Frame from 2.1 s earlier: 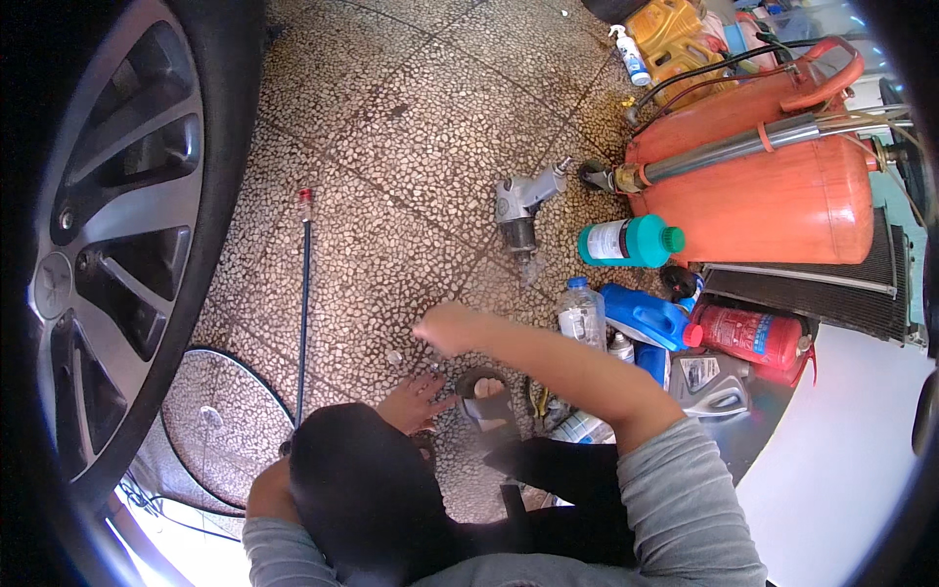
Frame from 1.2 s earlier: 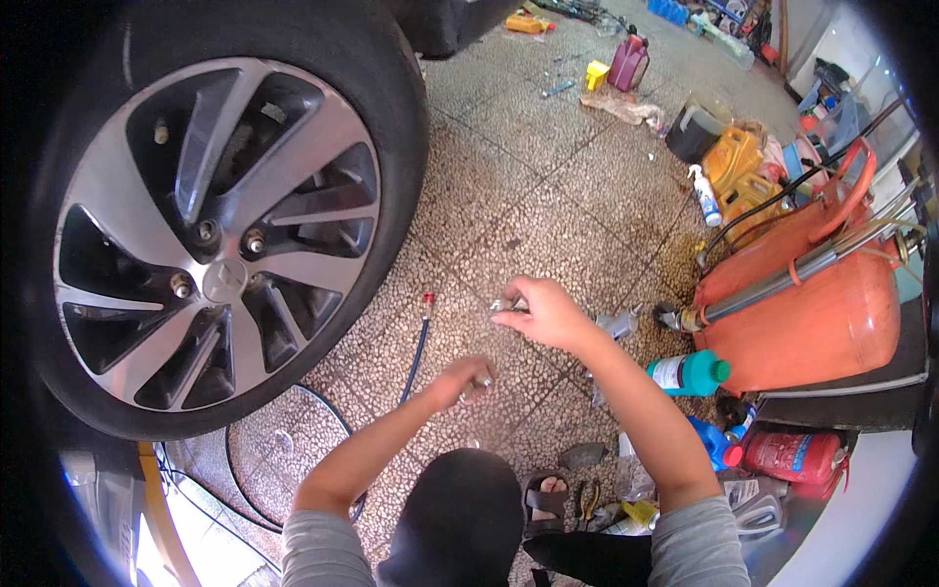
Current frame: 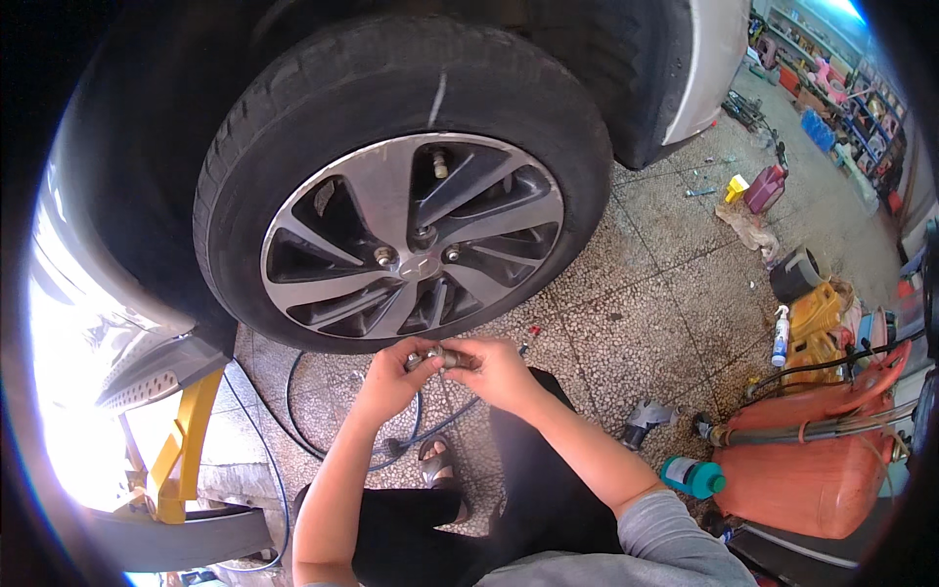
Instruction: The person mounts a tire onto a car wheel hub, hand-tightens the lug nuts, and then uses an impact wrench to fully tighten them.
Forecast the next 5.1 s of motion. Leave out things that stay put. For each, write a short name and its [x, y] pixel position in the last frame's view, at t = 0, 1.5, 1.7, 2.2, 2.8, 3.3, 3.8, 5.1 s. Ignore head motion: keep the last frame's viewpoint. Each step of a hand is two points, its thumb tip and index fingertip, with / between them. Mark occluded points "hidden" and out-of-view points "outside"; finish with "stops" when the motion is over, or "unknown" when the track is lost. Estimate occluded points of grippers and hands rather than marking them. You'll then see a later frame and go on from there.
chrome socket: [453, 358] [437, 281] [439, 285] [442, 283] [443, 283] [443, 283] [445, 282] [408, 310]
chrome lug nut: [436, 355] hidden hidden hidden hidden hidden hidden [434, 281]
chrome lug nut: [414, 361] hidden hidden hidden hidden hidden hidden [395, 303]
left hand: [438, 360]/[433, 350] [411, 337]/[423, 333] [404, 338]/[416, 327] [415, 329]/[409, 328] [435, 311]/[414, 312] [443, 301]/[423, 300] [442, 299]/[419, 299] [395, 298]/[404, 297]
right hand: [446, 376]/[443, 347] [434, 282]/[438, 287] [449, 278]/[435, 288] [446, 274]/[428, 286] [454, 278]/[429, 295] [452, 277]/[440, 291] [453, 282]/[441, 293] [410, 317]/[411, 328]

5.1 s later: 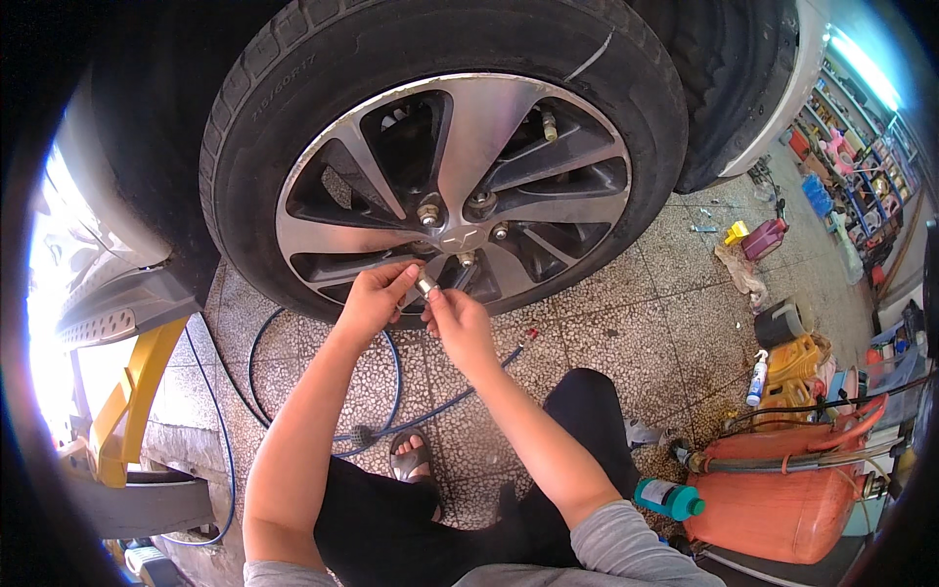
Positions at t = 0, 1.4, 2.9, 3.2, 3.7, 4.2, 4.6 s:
chrome socket: [427, 286] [427, 259] [445, 273] [462, 321] [460, 329] [470, 293] [480, 259]
chrome lug nut: [417, 274] hidden [424, 251] stops
left hand: [418, 269]/[424, 271] [423, 280]/[409, 266] [422, 292]/[430, 286] [422, 296]/[433, 288] [447, 306]/[450, 307] [462, 332]/[476, 301] [461, 303]/[460, 254]
right hand: [430, 294]/[426, 307] [448, 258]/[420, 271] [443, 274]/[431, 294] [461, 332]/[464, 342] [459, 341]/[468, 344] [463, 337]/[458, 355] [485, 269]/[469, 287]

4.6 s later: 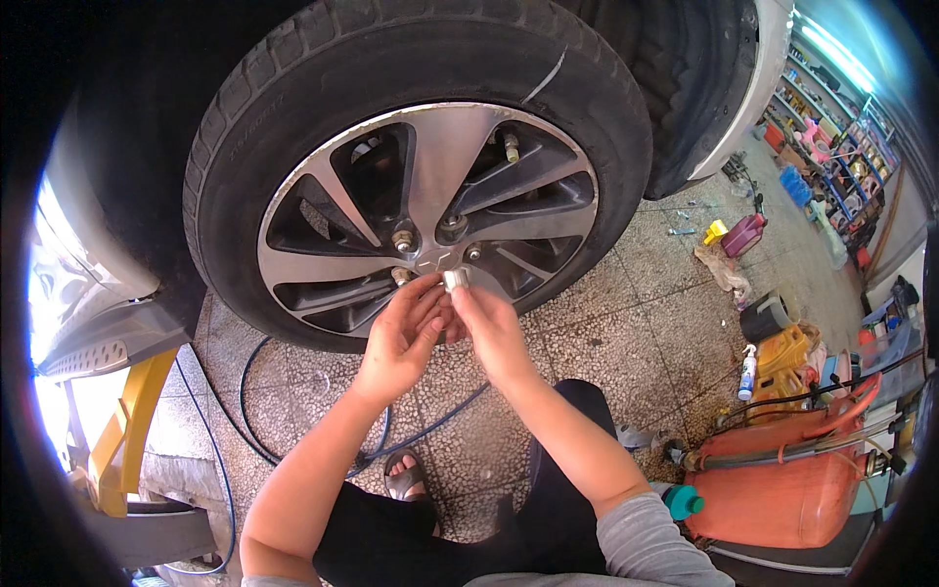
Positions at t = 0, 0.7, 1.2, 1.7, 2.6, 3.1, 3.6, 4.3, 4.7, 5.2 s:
chrome socket: [455, 280] hidden hidden hidden [449, 335] [441, 343] [465, 268] [456, 238] stops
chrome lug nut: hidden hidden hidden [412, 426] [430, 340] [425, 336] hidden hidden hidden hidden
left hand: [440, 324]/[436, 276] [424, 334]/[432, 318] [430, 346]/[432, 330] [409, 409]/[414, 376] [432, 358]/[419, 332] [432, 354]/[421, 328] [427, 337]/[415, 292] [451, 329]/[464, 268] [450, 323]/[457, 262] [447, 320]/[460, 261]
right hand: [460, 290]/[446, 308] [513, 353]/[510, 350] [423, 432]/[431, 413] [411, 431]/[430, 429] [465, 345]/[451, 327] [455, 357]/[440, 340] [466, 284]/[456, 279] [478, 240]/[458, 243] stops

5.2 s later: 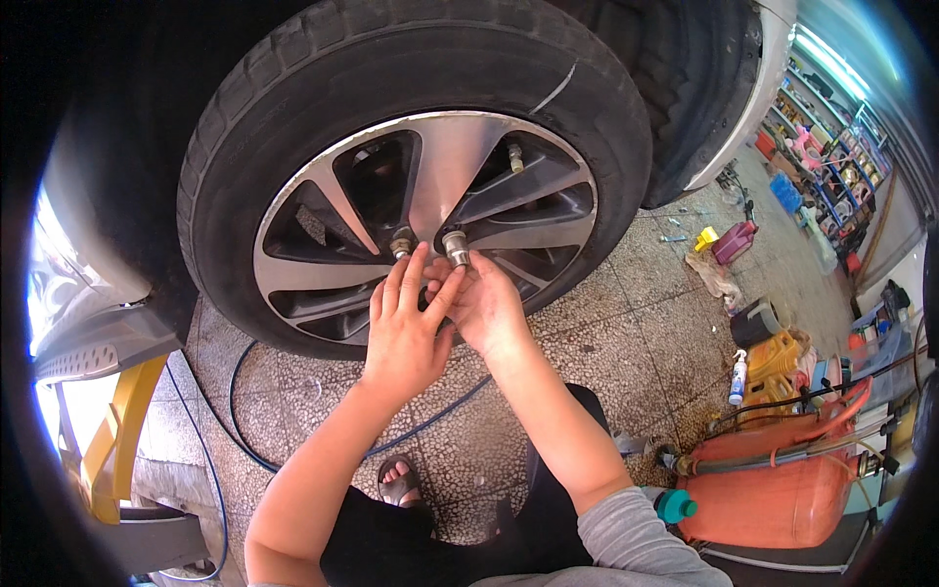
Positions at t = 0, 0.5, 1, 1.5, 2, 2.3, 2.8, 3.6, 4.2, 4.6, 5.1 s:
silver and black impact wrench: [628, 443] [628, 443] [628, 443] [610, 449] [541, 423] [488, 399] [478, 424] [446, 415] [471, 419] [457, 396] [458, 397]
blue air hose with red coupler: [431, 421] [431, 421] [431, 421] [431, 421] [431, 421] [431, 421] [387, 448] [469, 483] [409, 502] [477, 512] [478, 513]
left hand: [445, 329]/[459, 270] [440, 333]/[456, 271] [401, 363]/[424, 328] [425, 393]/[443, 368] [423, 450]/[420, 418] [420, 445]/[415, 416] [420, 424]/[410, 404] [532, 450]/[520, 451] [525, 424]/[513, 410] [503, 403]/[491, 393] [507, 410]/[497, 395]
right hand: [470, 247]/[450, 255] [473, 247]/[444, 262] [594, 367]/[606, 366] [628, 444]/[630, 437] [558, 406]/[565, 409] [508, 402]/[516, 401] [487, 407]/[499, 411] [534, 352]/[533, 359] [518, 368]/[513, 361] [505, 409]/[518, 407] [505, 408]/[519, 405]

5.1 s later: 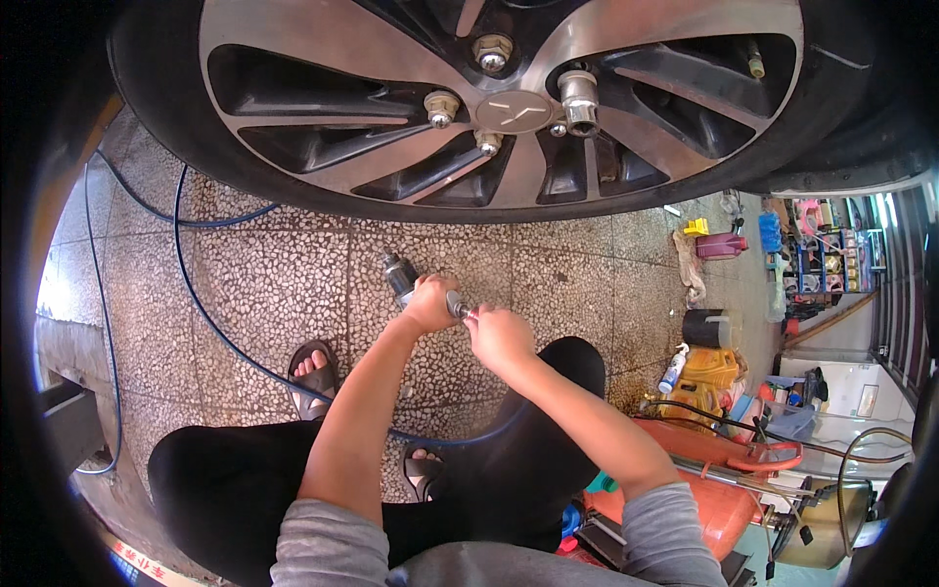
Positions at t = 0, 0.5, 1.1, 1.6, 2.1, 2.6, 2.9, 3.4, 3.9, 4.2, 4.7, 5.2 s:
silver and black impact wrench: [417, 289] [415, 287] [415, 289] [438, 292] [485, 284] [514, 281] [514, 283] [550, 304] [497, 288] [498, 274] [524, 257] [547, 249]
blue air hose with red coupler: [403, 436] [395, 440] [390, 443] [396, 478] [378, 484] [374, 485] [373, 481] [395, 509] [391, 428] [386, 416] [403, 427] [425, 442]
left hand: [461, 318]/[454, 296] [453, 321]/[450, 307] [424, 310]/[404, 267] [436, 297]/[412, 291] [443, 275]/[471, 308] [480, 301]/[484, 299] [479, 307]/[482, 301] [557, 214]/[555, 246] [628, 203]/[603, 169] [588, 211]/[572, 172] [590, 166]/[577, 148] [593, 147]/[580, 140]
right hand: [469, 319]/[484, 320] [460, 327]/[462, 330] [445, 294]/[453, 271] [455, 324]/[462, 312] [483, 326]/[501, 312] [503, 324]/[528, 311] [505, 328]/[529, 315] [527, 368]/[555, 322] [418, 289]/[430, 257] [434, 279]/[455, 260] [462, 272]/[485, 261] [483, 275]/[503, 258]

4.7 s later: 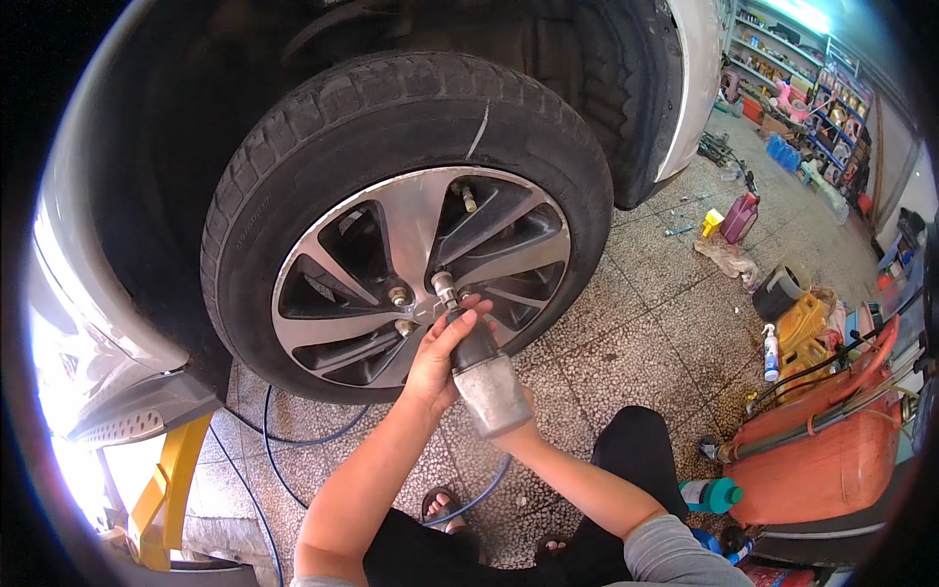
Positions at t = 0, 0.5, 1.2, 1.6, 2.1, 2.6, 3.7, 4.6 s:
silver and black impact wrench: [486, 376] [492, 365] [486, 358] [488, 372] [444, 410] [436, 408] [438, 417] [472, 393]
blue air hose with red coupler: [472, 502] [484, 505] [476, 498] [473, 499] [465, 514] [459, 508] [455, 510] [467, 500]
chrome socket: [445, 288] [444, 285] [445, 284] [444, 283] [408, 332] [407, 331] [419, 335] [446, 330]
left hand: [470, 315]/[477, 301] [463, 306]/[472, 297] [461, 298]/[465, 290] [463, 314]/[471, 302] [422, 363]/[430, 349] [418, 355]/[434, 358] [434, 362]/[440, 358] [462, 340]/[459, 340]
right hand: [465, 400]/[476, 388] [472, 396]/[480, 381] [467, 386]/[473, 346] [468, 397]/[473, 358] [435, 450]/[441, 424] [427, 437]/[431, 413] [432, 442]/[437, 419] [466, 411]/[466, 399]

